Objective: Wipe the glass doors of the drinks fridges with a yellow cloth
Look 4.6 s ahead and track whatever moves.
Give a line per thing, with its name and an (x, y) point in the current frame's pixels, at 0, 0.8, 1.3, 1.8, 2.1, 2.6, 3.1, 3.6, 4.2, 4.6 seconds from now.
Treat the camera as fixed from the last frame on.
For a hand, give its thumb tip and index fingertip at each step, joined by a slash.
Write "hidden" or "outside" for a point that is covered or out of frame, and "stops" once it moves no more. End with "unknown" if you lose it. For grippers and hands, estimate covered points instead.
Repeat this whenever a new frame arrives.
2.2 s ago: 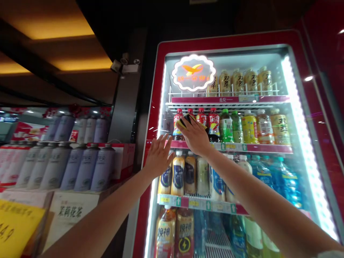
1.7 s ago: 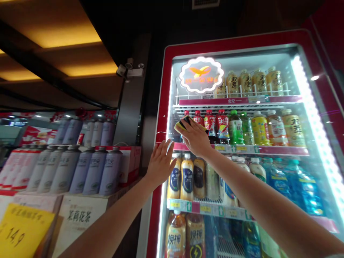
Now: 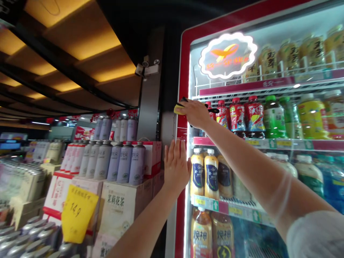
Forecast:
yellow and black cloth: (182, 108) (184, 129) (194, 131) (208, 128) (233, 123) (253, 119) (275, 123) (295, 123) (308, 125) outside
left hand: (187, 158)/(184, 140) (185, 158)/(180, 139) (187, 154)/(184, 138) (196, 150)/(194, 132) (204, 146)/(201, 128) (217, 144)/(217, 124) (234, 144)/(236, 124) (252, 145)/(253, 124) (271, 144)/(268, 123) (285, 143)/(284, 121)
right hand: (185, 113)/(175, 112) (188, 136)/(177, 134) (198, 142)/(186, 136) (211, 141)/(199, 130) (232, 136)/(221, 121) (247, 133)/(237, 116) (268, 138)/(259, 119) (289, 141)/(276, 120) (308, 141)/(291, 122) (343, 140)/(330, 115)

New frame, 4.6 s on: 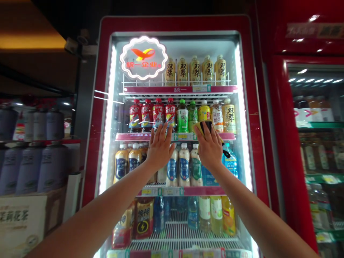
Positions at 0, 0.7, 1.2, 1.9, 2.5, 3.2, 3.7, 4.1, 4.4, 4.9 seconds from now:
yellow and black cloth: (204, 129) (208, 120) (217, 119) (249, 117) (251, 127) (252, 135) (249, 131) (236, 145) (225, 136) (213, 131)
left hand: (173, 143)/(173, 127) (187, 142)/(186, 126) (200, 140)/(199, 123) (219, 141)/(221, 122) (229, 145)/(233, 127) (225, 154)/(228, 136) (216, 159)/(218, 141) (210, 159)/(212, 142) (205, 156)/(206, 138) (191, 157)/(191, 139)
right hand: (201, 140)/(194, 124) (208, 131)/(198, 117) (217, 131)/(207, 118) (244, 128)/(239, 111) (251, 136)/(242, 121) (251, 146)/(242, 134) (247, 141)/(238, 130) (238, 153)/(226, 144) (223, 145)/(216, 134) (209, 144)/(203, 132)

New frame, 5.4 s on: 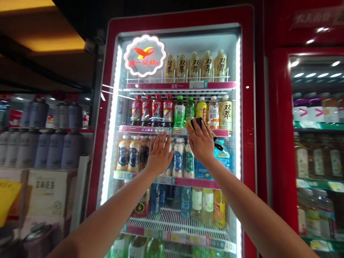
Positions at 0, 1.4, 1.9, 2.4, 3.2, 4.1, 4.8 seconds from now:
yellow and black cloth: (196, 125) (176, 127) (169, 123) (157, 127) (141, 140) (116, 136) (110, 128)
left hand: (172, 150)/(170, 134) (154, 153)/(153, 137) (145, 152)/(143, 136) (137, 154)/(136, 138) (118, 155)/(119, 140) (97, 160)/(97, 145) (94, 164)/(85, 149)
right hand: (191, 136)/(186, 125) (175, 133)/(169, 124) (168, 132)/(161, 122) (157, 136)/(149, 126) (142, 148)/(132, 142) (116, 146)/(107, 139) (112, 136)/(102, 133)

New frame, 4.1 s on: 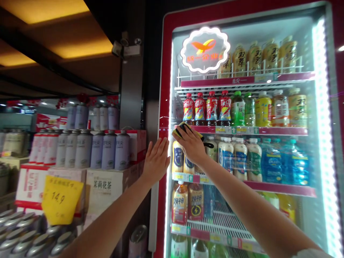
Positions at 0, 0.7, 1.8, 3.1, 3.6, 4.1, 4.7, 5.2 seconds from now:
yellow and black cloth: (182, 132) (175, 123) (165, 138) (195, 136) (216, 137) (235, 141) (244, 148) (259, 146)
left hand: (168, 156)/(170, 140) (164, 160)/(163, 144) (161, 171)/(157, 153) (180, 159)/(177, 142) (194, 160)/(193, 142) (209, 158)/(209, 141) (223, 159)/(223, 141) (234, 159)/(235, 141)
right hand: (182, 142)/(173, 134) (177, 131)/(167, 128) (165, 146)/(157, 144) (196, 149)/(187, 138) (214, 150)/(206, 137) (233, 154)/(226, 138) (242, 160)/(234, 145) (258, 158)/(252, 142)

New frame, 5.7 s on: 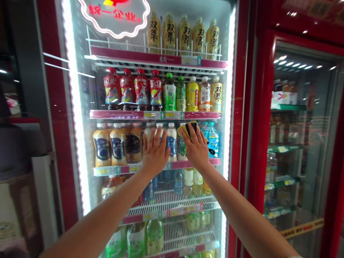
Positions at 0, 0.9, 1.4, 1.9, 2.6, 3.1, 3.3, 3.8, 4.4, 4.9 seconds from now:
yellow and black cloth: (189, 130) (213, 128) (223, 128) (234, 124) (235, 144) (227, 147) (232, 147) (229, 144) (220, 143) (209, 148)
left hand: (169, 148)/(166, 130) (188, 146)/(188, 128) unknown
right hand: (190, 142)/(181, 128) (214, 140)/(209, 124) (222, 140)/(218, 125) (234, 137)/(228, 121) (234, 155)/(231, 141) (226, 158)/(220, 146) (231, 157)/(224, 146) (227, 155)/(222, 143) (215, 153)/(212, 141) (208, 156)/(204, 147)

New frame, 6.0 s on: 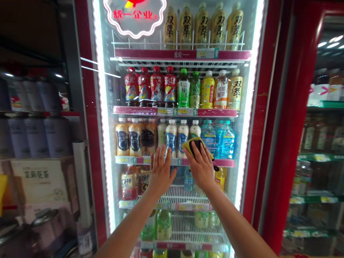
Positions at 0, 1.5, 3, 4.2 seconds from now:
yellow and black cloth: (195, 147) (168, 148) (125, 145) (112, 146)
left hand: (174, 166)/(170, 149) (149, 169)/(140, 152) (99, 174)/(89, 157) (88, 180)/(78, 164)
right hand: (192, 160)/(186, 148) (166, 162)/(155, 150) (125, 157)/(110, 145) (110, 155)/(98, 149)

